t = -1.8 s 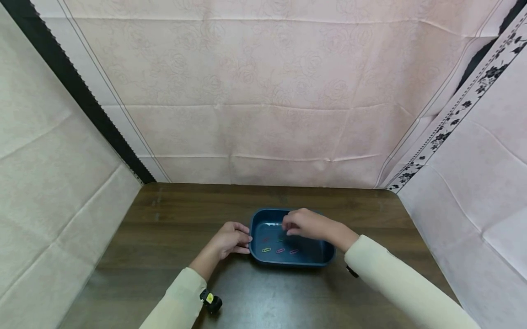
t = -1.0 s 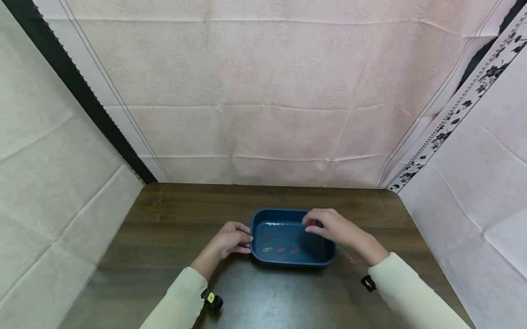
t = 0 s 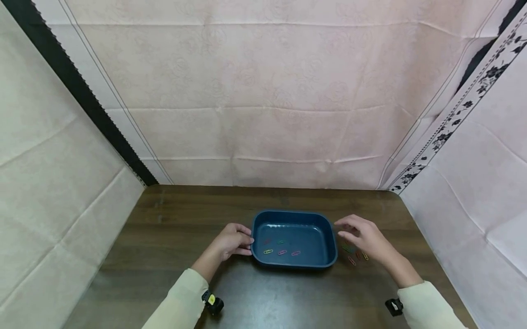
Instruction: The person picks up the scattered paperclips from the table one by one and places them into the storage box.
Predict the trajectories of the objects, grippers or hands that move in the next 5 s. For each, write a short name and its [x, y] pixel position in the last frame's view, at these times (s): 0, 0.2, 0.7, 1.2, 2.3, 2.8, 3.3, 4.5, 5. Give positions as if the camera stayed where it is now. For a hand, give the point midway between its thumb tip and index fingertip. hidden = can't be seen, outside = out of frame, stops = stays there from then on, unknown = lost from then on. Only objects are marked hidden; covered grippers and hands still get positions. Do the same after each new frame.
pink paperclip: hidden hidden hidden [354, 242] [354, 242] [354, 242] [354, 244] [346, 233] [341, 227]
right hand: [336, 229] [341, 232] [352, 238] [353, 242] [355, 243] [354, 243] [354, 242] [347, 233] [341, 228]

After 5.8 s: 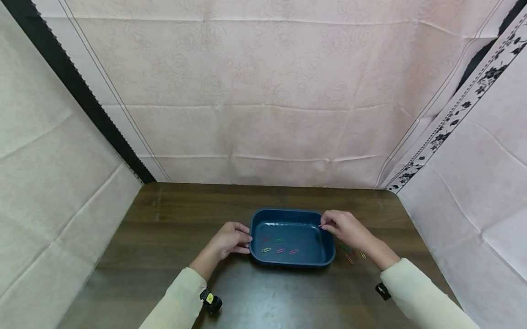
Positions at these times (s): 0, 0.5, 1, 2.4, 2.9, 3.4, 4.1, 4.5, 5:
pink paperclip: [321, 227] [310, 230] [302, 233] [293, 241] stops
right hand: [320, 227] [309, 231] [302, 234] [290, 240] [290, 240] [291, 239] [296, 233] [305, 230] [317, 226]

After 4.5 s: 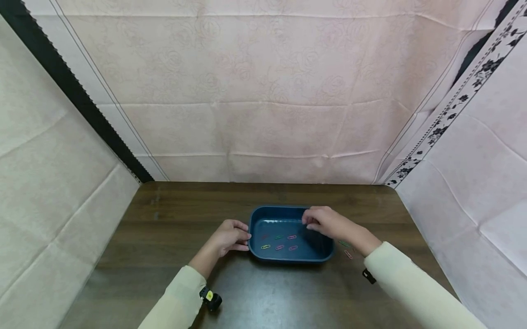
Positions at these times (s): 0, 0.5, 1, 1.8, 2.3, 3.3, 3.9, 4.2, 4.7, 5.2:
red paperclip: hidden hidden [345, 235] [345, 235] [344, 236] [344, 236] [344, 236] [343, 232] [338, 225] [329, 220]
right hand: [303, 227] [316, 223] [331, 222] [341, 230] [342, 236] [343, 236] [343, 235] [342, 232] [337, 224] [329, 220]

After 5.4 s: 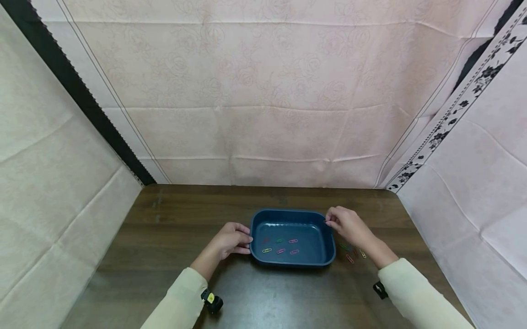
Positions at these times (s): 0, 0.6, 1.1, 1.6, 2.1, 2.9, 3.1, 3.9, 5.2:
red paperclip: [326, 223] [307, 222] [295, 223] [285, 227] [277, 228] [271, 230] [269, 231] stops
right hand: [325, 223] [305, 222] [293, 223] [283, 227] [275, 228] [270, 230] stops

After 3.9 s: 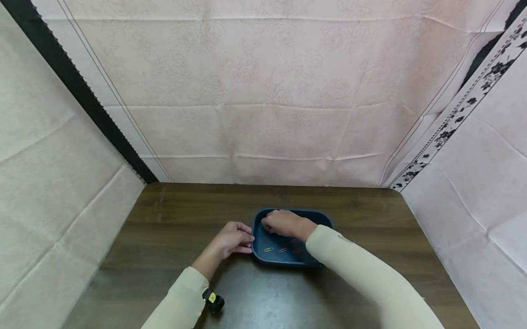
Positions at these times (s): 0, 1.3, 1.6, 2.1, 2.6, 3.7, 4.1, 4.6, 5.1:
right hand: [265, 233] [268, 231] [271, 233] [277, 234] [288, 233] [332, 231] [344, 234] [356, 238] [361, 248]

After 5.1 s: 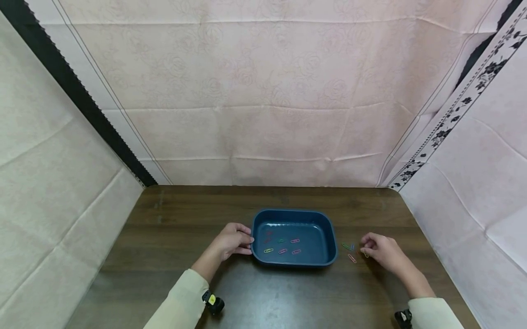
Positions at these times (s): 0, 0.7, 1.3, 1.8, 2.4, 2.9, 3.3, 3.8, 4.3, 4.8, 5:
yellow paperclip: [365, 253] [364, 251] [363, 251] [363, 250] [359, 239] [353, 231] [344, 225] [332, 221] [319, 219] [305, 222] [300, 223]
right hand: [360, 247] [364, 252] [364, 253] [363, 252] [361, 241] [354, 232] [344, 226] [333, 223] [318, 221] [304, 223] [299, 224]

